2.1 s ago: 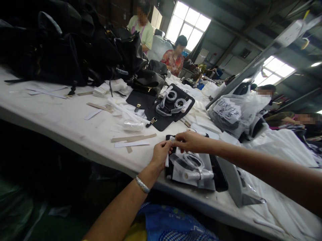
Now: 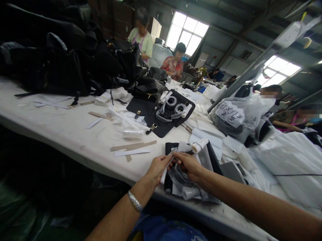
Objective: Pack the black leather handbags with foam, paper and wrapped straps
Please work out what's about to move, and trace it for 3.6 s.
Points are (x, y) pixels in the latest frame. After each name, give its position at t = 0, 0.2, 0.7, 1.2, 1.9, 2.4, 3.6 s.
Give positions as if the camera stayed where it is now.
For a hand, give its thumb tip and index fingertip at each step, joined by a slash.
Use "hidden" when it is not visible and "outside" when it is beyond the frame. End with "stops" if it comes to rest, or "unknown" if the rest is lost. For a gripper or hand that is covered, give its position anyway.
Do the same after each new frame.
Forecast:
black handbag with white wrapping: (194, 171) (193, 171) (195, 171) (195, 173) (201, 177) (204, 178) (200, 177)
white wrapped strap: (167, 167) (168, 168) (169, 167) (171, 167) (173, 170) (176, 173) (171, 171)
brown cardboard strip: (174, 155) (174, 155) (176, 154) (177, 153) (180, 157) (181, 158) (177, 160)
left hand: (175, 153)/(174, 161) (176, 153)/(174, 161) (180, 153)/(179, 153) (179, 153)/(177, 157) (182, 156)/(182, 159) (184, 157)/(179, 154) (175, 158)/(167, 154)
right hand: (172, 151)/(174, 156) (174, 152)/(176, 156) (176, 152)/(178, 156) (176, 152)/(177, 155) (180, 155)/(181, 156) (182, 157)/(182, 159) (178, 162)/(178, 160)

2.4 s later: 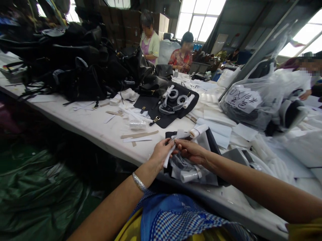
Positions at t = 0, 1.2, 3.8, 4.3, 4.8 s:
black handbag with white wrapping: (194, 157) (191, 158) hidden hidden (195, 168)
white wrapped strap: (169, 153) (166, 153) hidden hidden (172, 163)
left hand: (176, 140)/(174, 139) (169, 142)/(166, 141) unknown

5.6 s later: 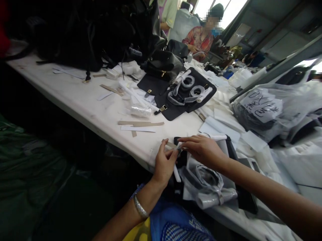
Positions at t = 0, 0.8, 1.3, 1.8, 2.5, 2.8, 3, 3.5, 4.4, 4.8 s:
left hand: (180, 149)/(168, 140) (179, 150)/(172, 142) (181, 147)/(172, 139) (179, 150)/(178, 145) (181, 148)/(176, 149) (181, 149)/(177, 149) (180, 150)/(178, 148) (184, 150)/(178, 147) (184, 151)/(179, 148) (180, 148)/(173, 147)
right hand: (186, 147)/(181, 149) (184, 146)/(182, 147) (180, 147)/(177, 142) (177, 145)/(176, 145) (181, 145)/(178, 148) (186, 154)/(181, 154) (188, 155)/(181, 154) (189, 157)/(181, 155) (181, 151)/(180, 149) (181, 151)/(179, 149)

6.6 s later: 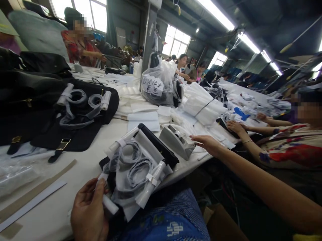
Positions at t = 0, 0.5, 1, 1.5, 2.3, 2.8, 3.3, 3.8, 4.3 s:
black handbag with white wrapping: (138, 169) (137, 168) (135, 173) (122, 181) (121, 181) (122, 182) (124, 181) (121, 182) (119, 184)
white wrapped strap: (106, 197) (105, 199) (100, 184) (98, 188) (103, 200) (104, 200) (104, 200) (102, 201) (102, 201)
left hand: (105, 179)/(95, 178) (104, 179)/(95, 179) (101, 182)/(97, 179) (99, 187)/(100, 185) (99, 187)/(99, 187) (100, 185)/(96, 186) (100, 182)/(94, 176) (102, 182)/(98, 178) (103, 182)/(101, 177)
right hand: (193, 138)/(190, 140) (197, 154)/(199, 158) (103, 167)/(117, 171) (94, 176)/(98, 177) (100, 175)/(100, 178) (102, 177)/(102, 179) (98, 177)/(104, 180) (89, 172)/(97, 175) (82, 172)/(88, 173)

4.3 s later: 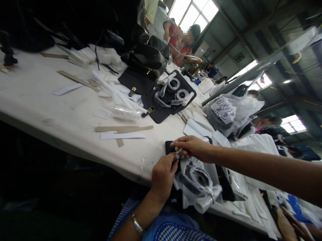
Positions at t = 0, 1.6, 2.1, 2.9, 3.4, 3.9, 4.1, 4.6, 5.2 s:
white wrapped strap: (175, 175) (174, 171) (176, 171) (177, 167) (176, 173) (175, 173) (174, 174) stops
left hand: (175, 161)/(177, 156) (174, 160)/(178, 161) (176, 161)/(177, 160) (176, 161)/(180, 161) (177, 160)/(180, 161) (176, 160)/(179, 161) (175, 159)/(173, 150) (179, 158)/(170, 144) (179, 157)/(171, 146)
right hand: (172, 143)/(172, 146) (180, 144)/(177, 147) unknown

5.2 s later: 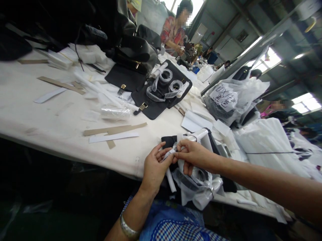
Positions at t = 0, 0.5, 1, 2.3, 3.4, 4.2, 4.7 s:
black handbag with white wrapping: (196, 169) (199, 169) (200, 170) (205, 172) (202, 165) (203, 165) (200, 165)
white wrapped strap: (169, 173) (168, 171) (168, 169) (175, 171) (171, 152) (172, 156) (170, 157)
left hand: (173, 153)/(165, 143) (169, 152)/(164, 145) (171, 151)/(166, 146) (180, 172)/(176, 160) (181, 162)/(172, 147) (179, 162)/(170, 145) (181, 171)/(177, 166)
right hand: (171, 155)/(178, 152) (170, 155)/(181, 160) (177, 152)/(173, 151) (185, 178)/(178, 171) (179, 161)/(174, 163) (179, 169)/(173, 163) (180, 166)/(174, 162)

